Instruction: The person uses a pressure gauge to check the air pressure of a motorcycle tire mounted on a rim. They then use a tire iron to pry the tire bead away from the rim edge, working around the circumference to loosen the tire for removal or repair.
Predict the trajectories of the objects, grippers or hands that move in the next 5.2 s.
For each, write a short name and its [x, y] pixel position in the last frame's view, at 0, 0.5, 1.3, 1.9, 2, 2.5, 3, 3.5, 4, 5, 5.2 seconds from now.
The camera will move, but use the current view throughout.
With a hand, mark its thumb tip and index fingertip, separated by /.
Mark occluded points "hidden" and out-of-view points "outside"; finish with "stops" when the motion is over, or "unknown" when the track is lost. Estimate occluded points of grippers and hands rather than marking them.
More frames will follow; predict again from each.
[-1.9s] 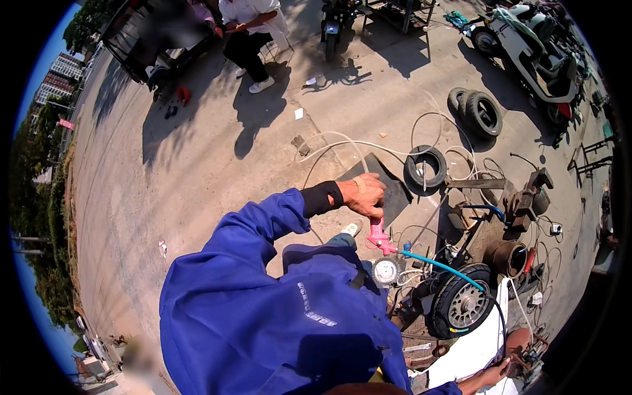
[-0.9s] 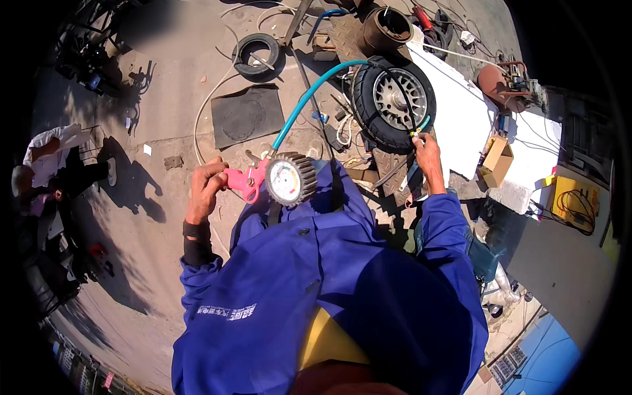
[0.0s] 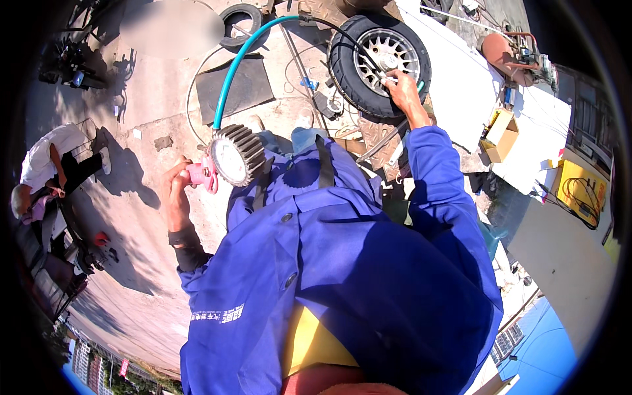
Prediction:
pink tire inflator with pressure gauge and teal hose: [216, 168] [219, 161] [225, 153] [245, 150] [248, 143] [250, 144] [243, 145] [239, 122] [250, 128] [252, 142] [247, 139]
left hand: [181, 171]/[192, 169] [185, 168]/[196, 165] [188, 164]/[197, 168] [199, 166]/[204, 171] [202, 163]/[203, 170] [206, 164]/[211, 169] [201, 167]/[207, 172] [209, 165]/[203, 154] [218, 153]/[211, 139] [238, 166]/[232, 140] [236, 163]/[228, 144]
right hand: [384, 80]/[389, 75] [381, 82]/[388, 77] [381, 80]/[385, 74] [389, 79]/[391, 72] [390, 80]/[393, 73] [393, 73]/[398, 68] [389, 76]/[391, 68] [386, 74]/[392, 62] [379, 78]/[390, 67] [366, 81]/[380, 66] [365, 85]/[381, 69]

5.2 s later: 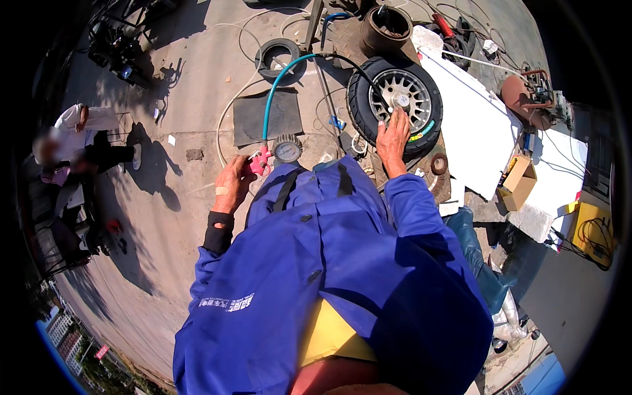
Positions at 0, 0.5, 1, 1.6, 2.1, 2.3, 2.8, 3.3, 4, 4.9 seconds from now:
right hand: [381, 123]/[397, 109] [386, 134]/[404, 118] [397, 124]/[402, 114] [397, 120]/[398, 114] [396, 119]/[397, 114] [395, 120]/[396, 114] [422, 126]/[440, 126] [424, 132]/[437, 134] [421, 123]/[433, 119] [393, 117]/[394, 112]

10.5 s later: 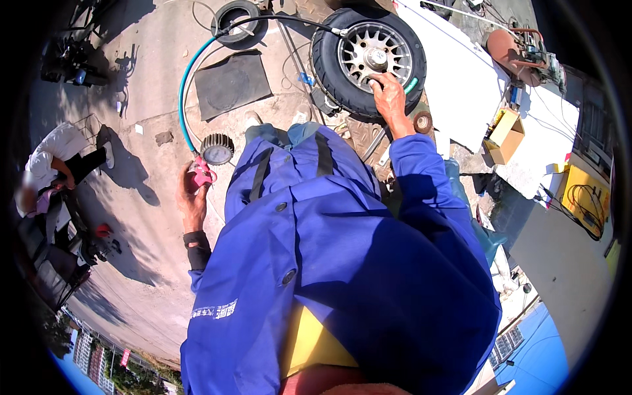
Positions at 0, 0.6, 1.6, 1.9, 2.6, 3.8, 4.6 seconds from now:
pink tire inflator with pressure gauge and teal hose: [204, 165] [204, 166] [122, 144] [117, 17] outside outside hidden
left hand: [205, 182]/[191, 161] [204, 183]/[188, 163] [147, 156]/[124, 139] [136, 50]/[113, 27] outside [303, 51]/[307, 35] [354, 108]/[364, 77]
right hand: [372, 83]/[371, 77] [370, 85]/[370, 80] [365, 81]/[369, 81] [364, 84]/[370, 82] [369, 88]/[374, 90] [366, 90]/[369, 88] [397, 158]/[400, 153]

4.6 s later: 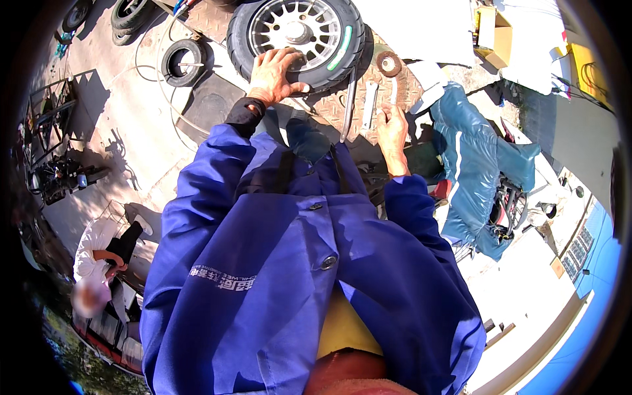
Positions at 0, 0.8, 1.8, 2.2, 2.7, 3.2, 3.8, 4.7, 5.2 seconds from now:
right hand: [381, 111]/[383, 105] [378, 111]/[379, 104] [369, 110]/[372, 101] [362, 101]/[366, 93] [364, 99]/[367, 93] [364, 100]/[366, 94] [365, 100]/[367, 93] [368, 94]/[374, 84] [318, 66]/[320, 54]

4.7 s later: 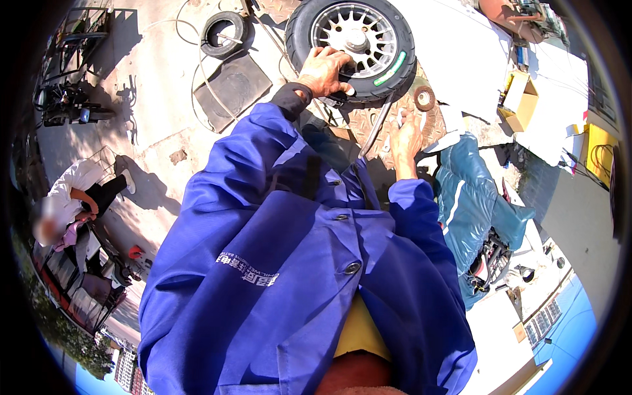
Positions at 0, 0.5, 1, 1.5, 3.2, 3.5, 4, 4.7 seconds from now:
left hand: [349, 90]/[351, 65] [350, 89]/[350, 58] [351, 91]/[350, 58] [351, 93]/[351, 56] [355, 89]/[358, 62] [353, 92]/[358, 66] [355, 90]/[357, 65] [362, 79]/[364, 59]
right hand: [396, 121]/[405, 113] [364, 79]/[370, 68] [354, 70]/[359, 66] [359, 75]/[358, 67] [362, 80]/[359, 70] [361, 82]/[359, 72] [361, 77]/[361, 67] [365, 64]/[374, 59]

